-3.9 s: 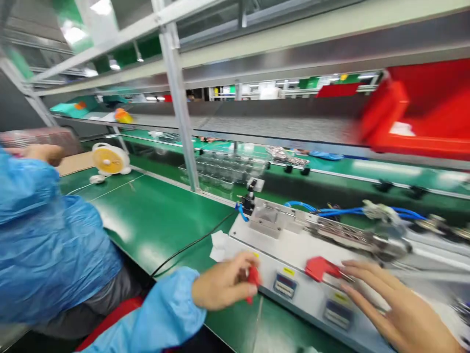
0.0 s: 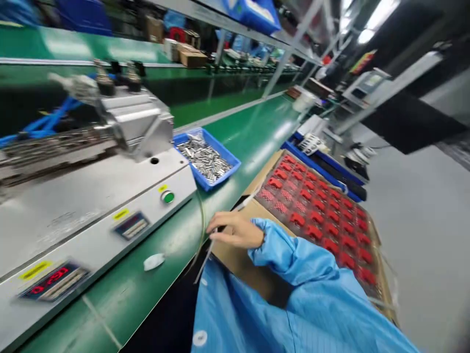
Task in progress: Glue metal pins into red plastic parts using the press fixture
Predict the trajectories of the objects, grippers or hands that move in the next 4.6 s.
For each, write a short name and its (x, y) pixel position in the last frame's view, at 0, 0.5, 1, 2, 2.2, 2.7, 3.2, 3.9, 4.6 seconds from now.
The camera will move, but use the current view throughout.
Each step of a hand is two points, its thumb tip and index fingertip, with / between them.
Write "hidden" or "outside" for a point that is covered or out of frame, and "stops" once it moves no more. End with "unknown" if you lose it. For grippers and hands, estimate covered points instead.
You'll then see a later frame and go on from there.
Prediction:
red plastic part: hidden (285, 185) (277, 174) (79, 317) (75, 318) (75, 317) (73, 318) (74, 317) (67, 328)
white glue bottle: (154, 262) (154, 262) (154, 262) (143, 255) (142, 269) (143, 269) (139, 271) (132, 275) (136, 263)
right hand: (214, 222)/(211, 228) (282, 187)/(281, 184) (267, 173)/(275, 175) (138, 263)/(141, 253) (135, 275)/(143, 267) (136, 273)/(144, 269) (135, 273)/(143, 268) (135, 273)/(139, 270) (142, 264)/(137, 261)

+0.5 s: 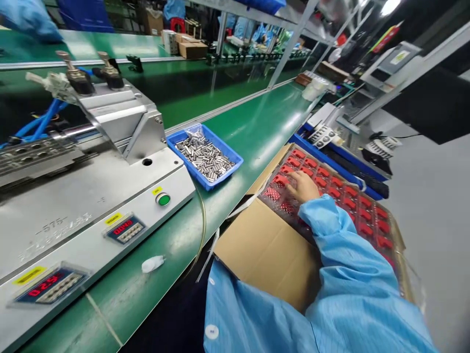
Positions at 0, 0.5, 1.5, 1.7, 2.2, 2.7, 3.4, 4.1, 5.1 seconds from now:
red plastic part: (289, 182) (279, 171) (72, 321) (68, 322) (68, 322) (66, 323) (68, 321) (64, 331) (85, 326)
white glue bottle: (153, 264) (153, 264) (138, 258) (137, 272) (137, 273) (132, 275) (125, 280) (129, 268) (125, 272)
right hand: (286, 184)/(284, 181) (268, 171)/(277, 172) (131, 267)/(135, 257) (127, 280)/(137, 271) (129, 278)/(138, 272) (127, 277)/(137, 272) (127, 278)/(134, 273) (137, 267)/(132, 264) (185, 146)/(196, 142)

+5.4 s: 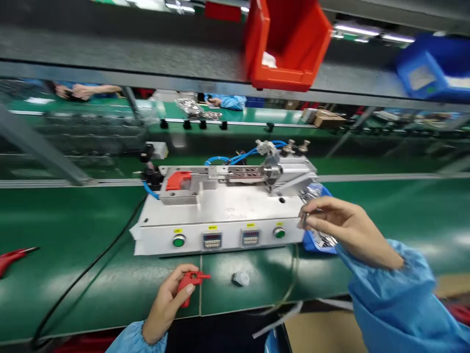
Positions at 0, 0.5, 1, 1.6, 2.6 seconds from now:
red plastic part: (177, 179) (177, 179) (177, 179) (175, 172) (229, 204)
red plastic part: (188, 284) (187, 276) (186, 272) (186, 269) (190, 168)
metal pin: (303, 219) (198, 166) hidden hidden hidden
left hand: (192, 280)/(194, 269) (190, 274)/(193, 262) (193, 276)/(193, 262) (188, 269)/(188, 261) (183, 170)/(184, 166)
right hand: (304, 218)/(302, 211) (202, 164)/(199, 168) (188, 168)/(185, 171) (187, 168)/(185, 172) (245, 202)/(239, 196)

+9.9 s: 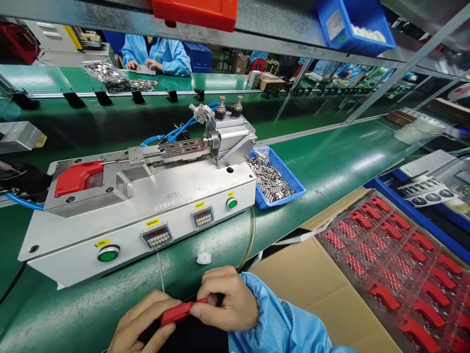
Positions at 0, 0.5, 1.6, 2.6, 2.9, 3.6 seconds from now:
red plastic part: (178, 313) (156, 287) (154, 275) (152, 275) (149, 275) (152, 272)
left hand: (175, 319)/(183, 305) (154, 288)/(153, 282) (148, 277)/(150, 280) (145, 278)/(150, 280) (142, 279)/(149, 280) (148, 277)/(149, 276)
right hand: (189, 311)/(203, 310) (205, 268)/(204, 248) (190, 262)/(193, 263) (188, 264)/(191, 265) stops

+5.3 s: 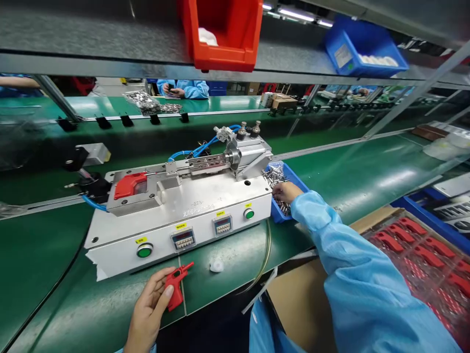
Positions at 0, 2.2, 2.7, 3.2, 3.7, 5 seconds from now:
red plastic part: (129, 184) (129, 184) (130, 173) (148, 166) (188, 194) (191, 197)
red plastic part: (175, 285) (174, 263) (175, 267) (177, 270) (130, 170) (130, 179)
left hand: (170, 282)/(170, 269) (166, 271)/(179, 253) (165, 268)/(179, 255) (183, 273)/(178, 261) (125, 177)/(125, 168) (141, 248)/(147, 242)

